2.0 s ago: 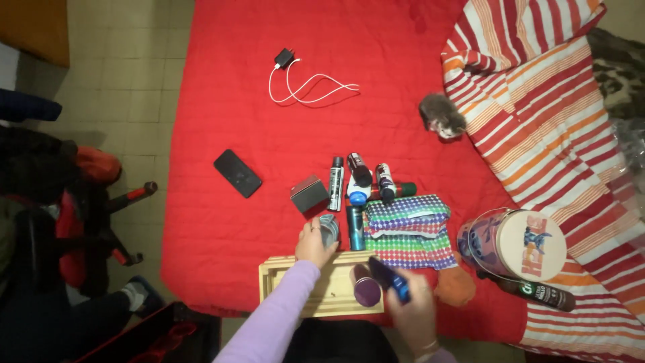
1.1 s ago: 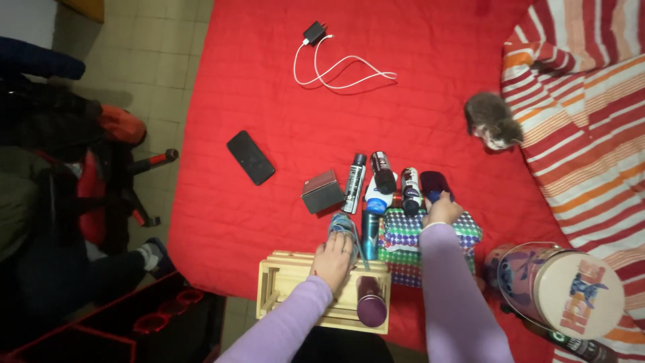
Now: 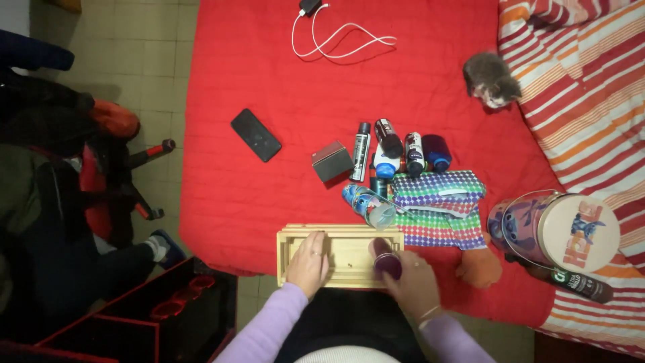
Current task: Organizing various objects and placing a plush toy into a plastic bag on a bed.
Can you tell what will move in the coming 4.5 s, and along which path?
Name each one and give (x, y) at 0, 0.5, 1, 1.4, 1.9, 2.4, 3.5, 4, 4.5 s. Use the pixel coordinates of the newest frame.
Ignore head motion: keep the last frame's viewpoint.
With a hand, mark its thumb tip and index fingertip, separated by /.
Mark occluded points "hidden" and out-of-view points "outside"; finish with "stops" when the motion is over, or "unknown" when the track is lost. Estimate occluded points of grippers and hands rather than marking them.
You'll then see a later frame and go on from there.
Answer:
purple tumbler: (384, 259) (381, 267) (476, 193) (469, 175) (472, 161) stops
wooden slatted crate: (340, 256) (343, 264) (333, 263) (336, 258) (340, 254) (347, 247) (426, 309) outside outside
left hand: (325, 254)/(321, 231) (332, 279)/(331, 255) (333, 288)/(337, 264) (323, 278)/(329, 258) (327, 301)/(328, 275) (317, 278)/(320, 277) (398, 337)/(423, 326) outside outside
right hand: (385, 267)/(395, 252) (380, 285)/(393, 265) (467, 207)/(503, 210) (458, 191)/(490, 196) (445, 219)/(468, 209) (358, 304)/(366, 281) (453, 350)/(460, 356) outside outside

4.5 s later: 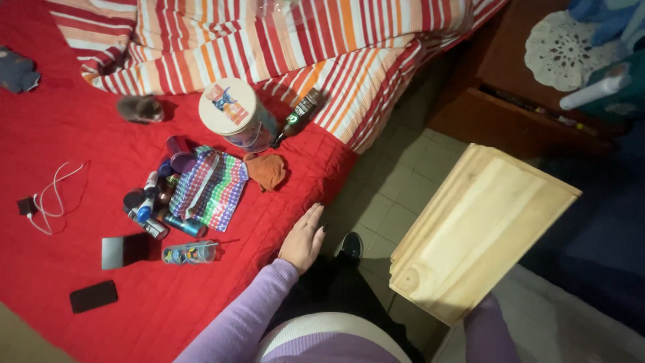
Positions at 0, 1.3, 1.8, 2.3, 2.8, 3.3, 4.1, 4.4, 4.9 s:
wooden slatted crate: (479, 234) (339, 191) (238, 257) outside outside outside (166, 322) stops
left hand: (322, 232)/(319, 208) (258, 260)/(273, 255) (246, 331)/(249, 336) outside outside outside (287, 284)/(289, 289) (329, 267)/(331, 269) (385, 225)/(382, 227)
right hand: (483, 234)/(465, 223) (376, 176)/(369, 186) (245, 267)/(260, 250) outside outside (169, 349)/(166, 348) (356, 287)/(361, 285) (412, 276)/(418, 273) (441, 244)/(445, 240)

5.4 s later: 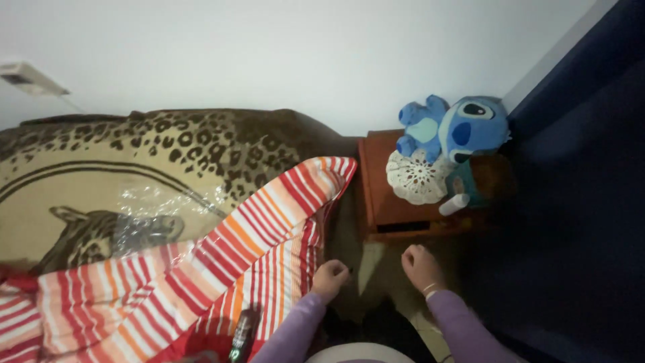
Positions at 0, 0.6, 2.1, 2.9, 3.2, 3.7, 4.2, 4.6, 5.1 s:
blue Stitch plush toy: (456, 128) (447, 120) (423, 101) (280, 254) (242, 332) (211, 305) (157, 246) (176, 222) (176, 226)
left hand: (348, 271)/(347, 272) (348, 243)/(346, 245) (351, 240)/(353, 240) (286, 351)/(294, 347) outside outside outside outside outside
right hand: (402, 255)/(407, 258) (440, 140)/(454, 147) (458, 105)/(456, 112) (287, 237)/(297, 233) (246, 311)/(259, 303) (210, 291)/(223, 283) (152, 239)/(165, 236) (174, 229)/(180, 228) (186, 208)/(190, 207)

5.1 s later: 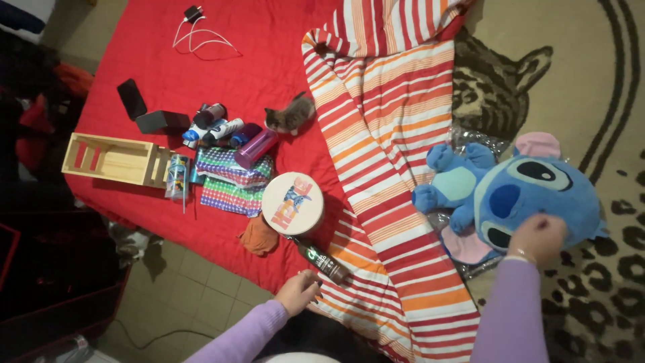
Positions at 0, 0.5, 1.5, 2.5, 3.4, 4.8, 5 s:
blue Stitch plush toy: (507, 197) (498, 184) (508, 178) (502, 145) (520, 162) stops
clear plastic bag: (469, 202) (469, 202) (469, 202) (469, 202) (469, 202) (487, 217) (482, 235)
left hand: (316, 286)/(318, 282) (325, 285)/(327, 279) (324, 290)/(324, 280) (326, 300)/(326, 290) (327, 339)/(329, 333) (338, 294)/(342, 296) (343, 280)/(348, 287)
right hand: (542, 217)/(541, 219) (498, 223)/(494, 234) (513, 201)/(532, 205) (530, 183)/(532, 187) (466, 311)/(470, 310) (451, 226)/(449, 226) (436, 266)/(434, 260)

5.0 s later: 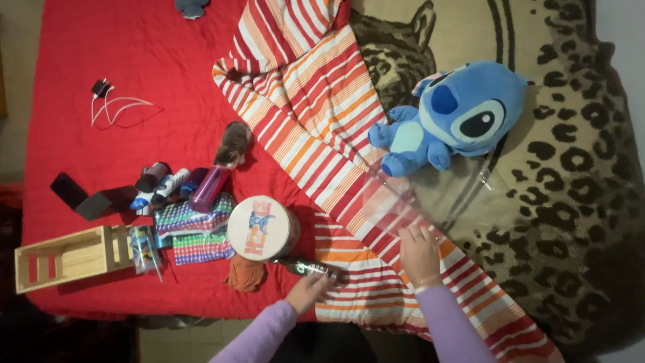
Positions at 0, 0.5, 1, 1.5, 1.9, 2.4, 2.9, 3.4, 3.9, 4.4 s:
blue Stitch plush toy: (451, 116) (451, 116) (451, 116) (451, 116) (451, 116) (451, 116) (428, 109) (433, 123) (489, 186) (454, 287)
clear plastic bag: (428, 197) (399, 267) (390, 258) (379, 254) (338, 254) (269, 219) (272, 212) (279, 214) (291, 223) (302, 226)
left hand: (326, 276)/(333, 281) (355, 278)/(343, 280) (365, 321)/(347, 311) (339, 269)/(338, 279) (361, 326)/(355, 323) (308, 284)/(320, 277) (293, 278)/(294, 275) (288, 283)/(295, 253) (297, 274)/(305, 235) (322, 312)/(337, 255)
right hand: (404, 238)/(401, 233) (359, 335)/(347, 321) (353, 339)/(346, 328) (386, 304)/(381, 286) (430, 246)/(442, 228) (461, 166)/(472, 163) (459, 103)/(461, 116) (451, 133)/(456, 144) (553, 208)/(550, 200) (508, 336)/(520, 309)

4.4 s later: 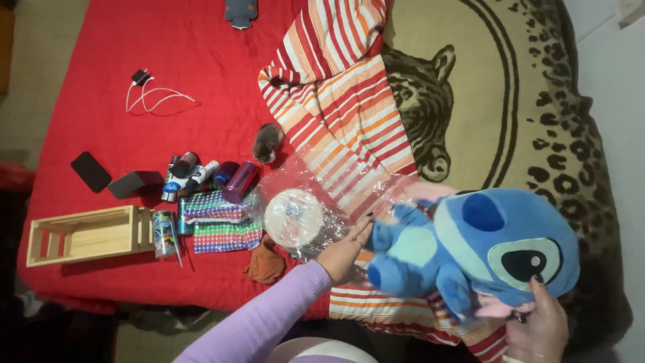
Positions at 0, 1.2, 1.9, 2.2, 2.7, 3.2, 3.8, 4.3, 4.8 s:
blue Stitch plush toy: (474, 247) (500, 264) (528, 252) (521, 245) (470, 248) (451, 226) (495, 231) (499, 223) (500, 227)
clear plastic bag: (328, 207) (296, 236) (365, 200) (361, 172) (342, 215) (375, 209) (421, 134) (426, 126) (426, 141)
left hand: (352, 273)/(371, 221) (382, 222)/(375, 171) (417, 288)/(443, 228) (428, 283)/(454, 225) (412, 242)/(441, 175) (438, 301)/(484, 273) (378, 235)/(395, 203) (384, 232)/(389, 228) (409, 246)/(412, 236)
right hand: (513, 298)/(522, 275) (516, 327)/(522, 302) (518, 292)/(516, 271) (519, 293)/(530, 275) (433, 298)/(429, 289) (450, 272)/(438, 270) (513, 282)/(504, 258) (525, 279)/(514, 267) (513, 279)/(500, 261)

